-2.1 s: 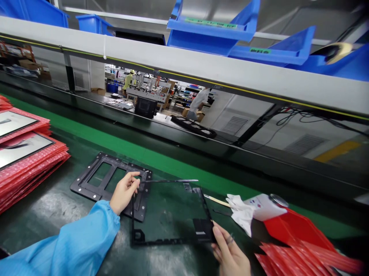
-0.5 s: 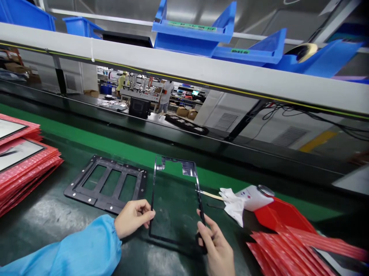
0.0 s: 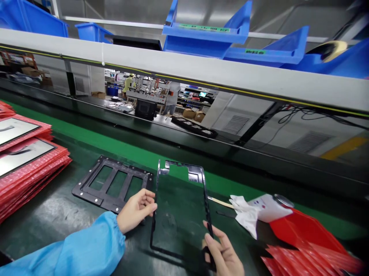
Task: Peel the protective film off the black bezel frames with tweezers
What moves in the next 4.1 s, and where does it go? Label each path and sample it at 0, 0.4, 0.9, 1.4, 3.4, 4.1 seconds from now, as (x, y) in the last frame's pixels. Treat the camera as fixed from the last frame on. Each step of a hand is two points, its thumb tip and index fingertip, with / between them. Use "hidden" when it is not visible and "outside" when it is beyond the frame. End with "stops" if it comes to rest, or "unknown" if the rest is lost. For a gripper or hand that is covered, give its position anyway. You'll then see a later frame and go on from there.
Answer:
black rectangular bezel frame: (182, 211) (173, 215) (172, 223) (171, 232) (172, 240) (168, 246)
left hand: (157, 204)/(155, 197) (153, 194)/(152, 186) (155, 196)/(153, 197) (155, 198)/(149, 207) (150, 191)/(148, 196) (149, 188)/(153, 202)

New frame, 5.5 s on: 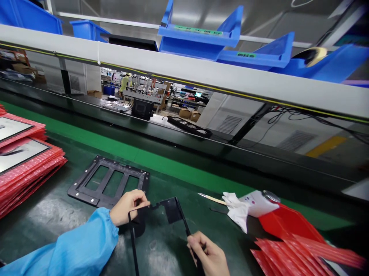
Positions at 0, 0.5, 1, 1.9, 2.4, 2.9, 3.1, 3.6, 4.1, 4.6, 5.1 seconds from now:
black rectangular bezel frame: (164, 244) (164, 215) (197, 205) (214, 220) (207, 224) (212, 220) (214, 220) (209, 221) (206, 221) stops
left hand: (151, 202)/(146, 206) (146, 187)/(148, 194) (155, 203)/(153, 200) (156, 205)/(154, 209) (148, 207)/(148, 213) (150, 205)/(152, 208) (152, 206)/(155, 196) (152, 203)/(153, 195) (151, 202)/(153, 195) (150, 201)/(153, 194) (150, 201)/(152, 191)

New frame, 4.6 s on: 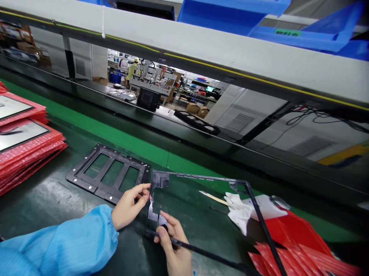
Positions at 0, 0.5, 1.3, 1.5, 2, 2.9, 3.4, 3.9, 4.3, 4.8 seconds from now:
right hand: (162, 225)/(161, 214) (161, 225)/(161, 214) (160, 225)/(160, 213) (159, 226)/(160, 212) (156, 227)/(160, 212) (155, 228)/(160, 212) stops

